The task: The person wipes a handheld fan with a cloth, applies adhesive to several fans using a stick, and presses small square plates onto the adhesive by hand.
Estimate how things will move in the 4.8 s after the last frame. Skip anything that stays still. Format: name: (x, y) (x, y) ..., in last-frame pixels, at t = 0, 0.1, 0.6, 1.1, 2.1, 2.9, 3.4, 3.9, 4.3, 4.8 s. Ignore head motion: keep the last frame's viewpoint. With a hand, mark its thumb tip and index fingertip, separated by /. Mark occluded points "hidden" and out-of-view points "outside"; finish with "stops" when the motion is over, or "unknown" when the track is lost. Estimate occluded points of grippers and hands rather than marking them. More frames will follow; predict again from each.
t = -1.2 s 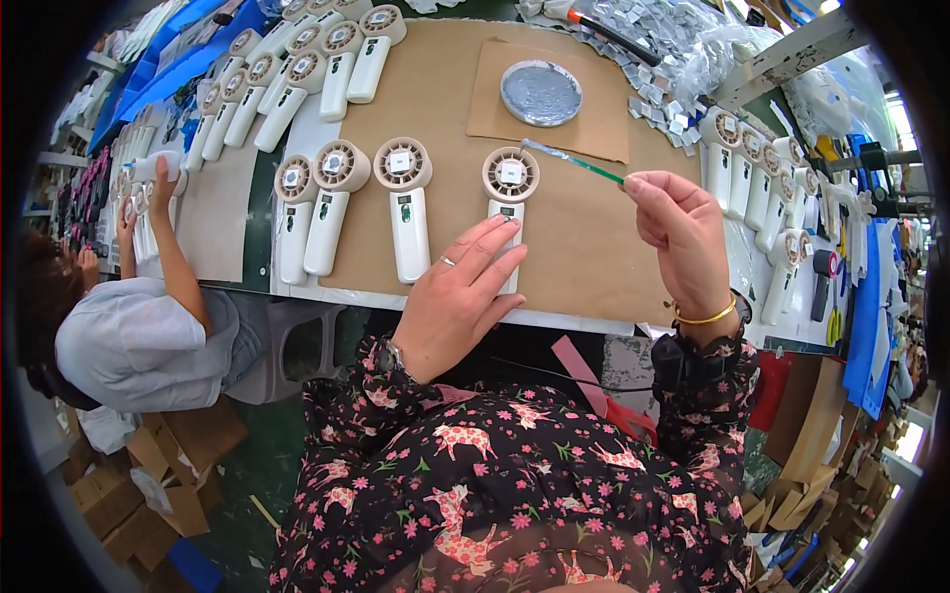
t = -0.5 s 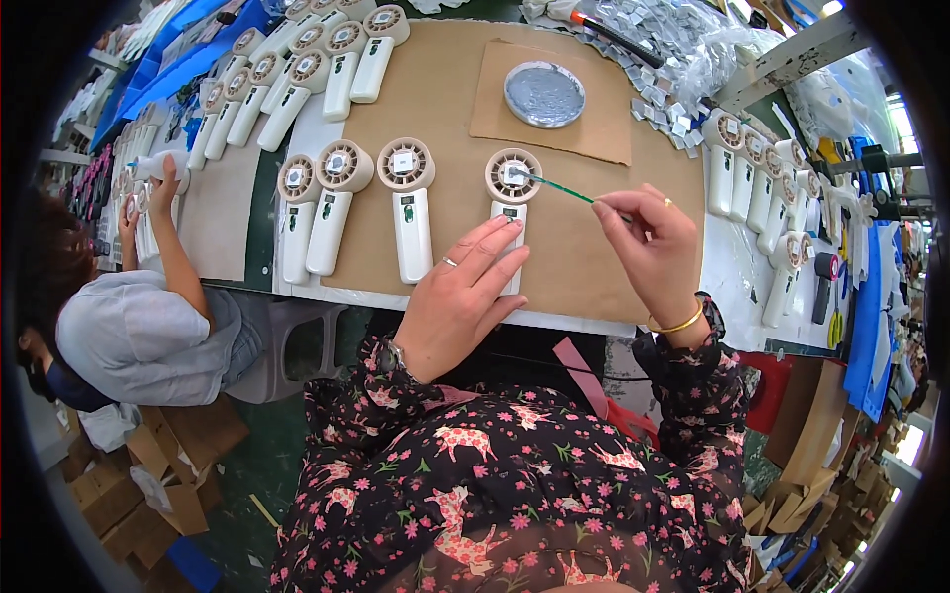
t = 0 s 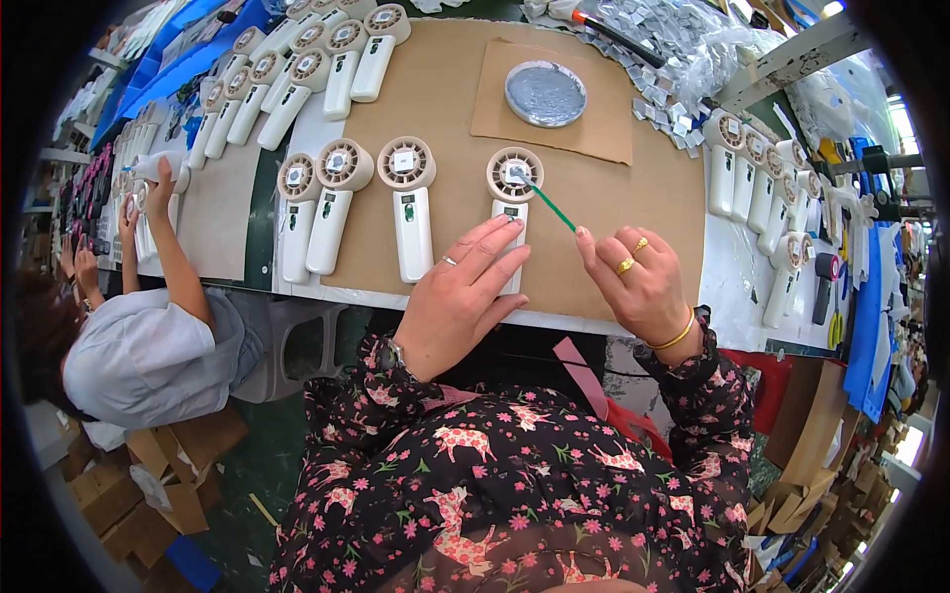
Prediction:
thin green applicator stick: (549, 203) (547, 204) (554, 203) (566, 193) (601, 106) (586, 106) (604, 102) (598, 109) (595, 99) (597, 95)
white handheld fan with beige head: (410, 208) (410, 208) (410, 208) (410, 208) (439, 213) (445, 212) stops
right hand: (598, 257)/(580, 231) (597, 259)/(579, 234) (599, 244)/(591, 230) (606, 224)/(613, 213) (625, 115)/(626, 119) (609, 113)/(606, 118) (624, 111)/(629, 117) (619, 115)/(619, 119) (616, 113)/(613, 112) (632, 115)/(625, 112)

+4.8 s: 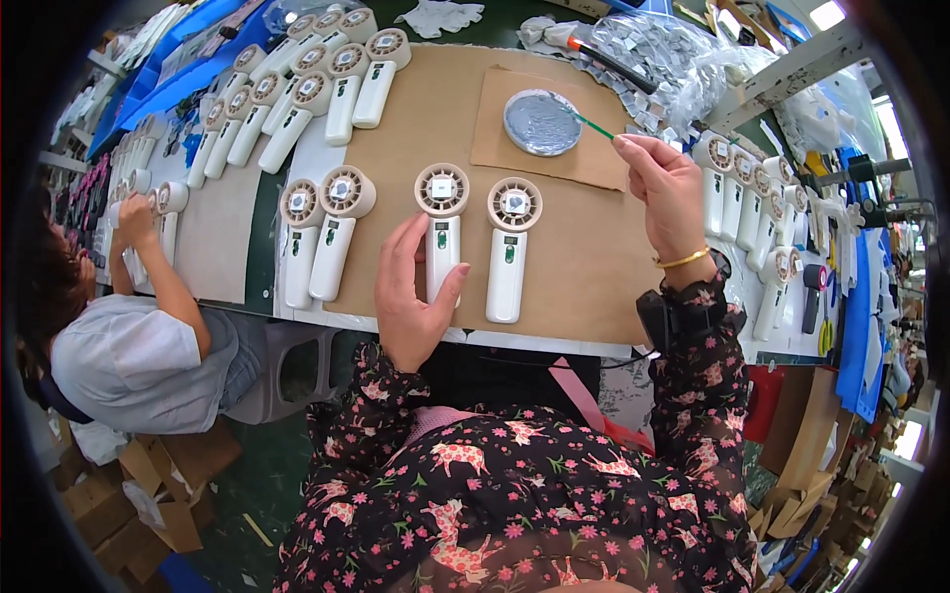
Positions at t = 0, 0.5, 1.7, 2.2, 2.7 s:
thin green applicator stick: (586, 122) (489, 208) (475, 214) (485, 203) (488, 191)
left hand: (461, 267)/(424, 215) (465, 270)/(433, 220) (463, 270)/(442, 225) stops
right hand: (619, 140)/(613, 137) (535, 232)/(531, 222) (527, 272)/(501, 243) (524, 230)/(524, 215) (532, 208)/(529, 202)

